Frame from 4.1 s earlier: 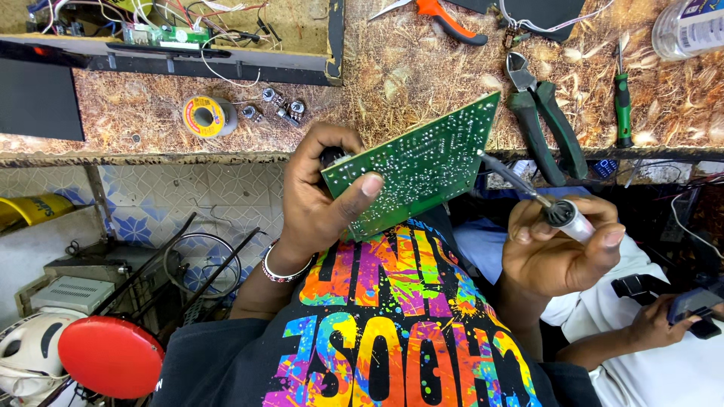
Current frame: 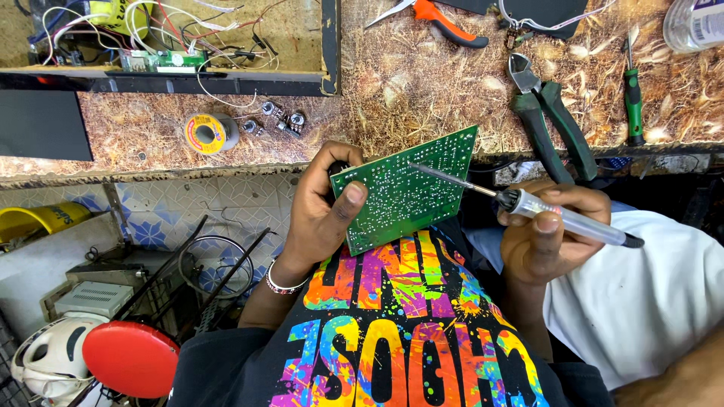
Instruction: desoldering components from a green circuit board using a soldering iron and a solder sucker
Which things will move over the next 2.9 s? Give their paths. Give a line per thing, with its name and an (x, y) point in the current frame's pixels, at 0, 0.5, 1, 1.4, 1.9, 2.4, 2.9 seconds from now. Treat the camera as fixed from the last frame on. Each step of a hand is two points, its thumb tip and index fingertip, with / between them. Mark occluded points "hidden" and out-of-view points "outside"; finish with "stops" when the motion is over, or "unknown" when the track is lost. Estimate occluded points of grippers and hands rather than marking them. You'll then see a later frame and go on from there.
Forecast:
green circuit board: (405, 190) (394, 179) (343, 180) (377, 151) (398, 121) (376, 129) (358, 135)
soldering iron with clear handle: (523, 203) (570, 161) (614, 112) (632, 51) (625, 18) (653, 41) (580, 144)
left hand: (258, 170)/(262, 180) (243, 162)/(247, 170) (184, 134)/(191, 137) (175, 103)/(181, 98) (168, 95)/(171, 85) unknown
right hand: (656, 188)/(649, 201) (670, 151)/(663, 163) outside outside outside outside (685, 141)/(688, 152)

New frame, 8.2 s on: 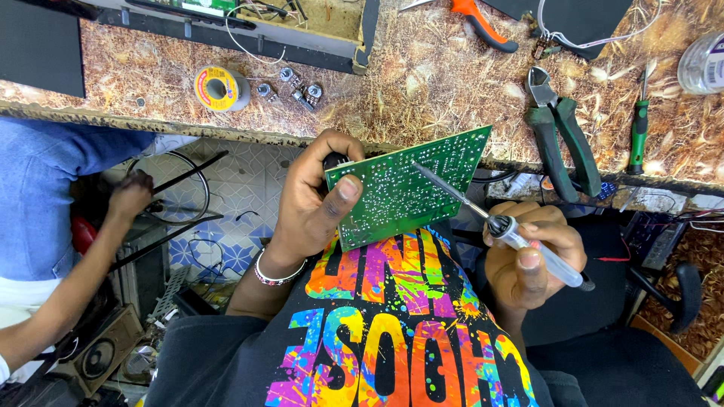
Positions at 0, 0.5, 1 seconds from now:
green circuit board: (407, 187) (400, 181) (393, 176)
soldering iron with clear handle: hidden (503, 225) (537, 223)

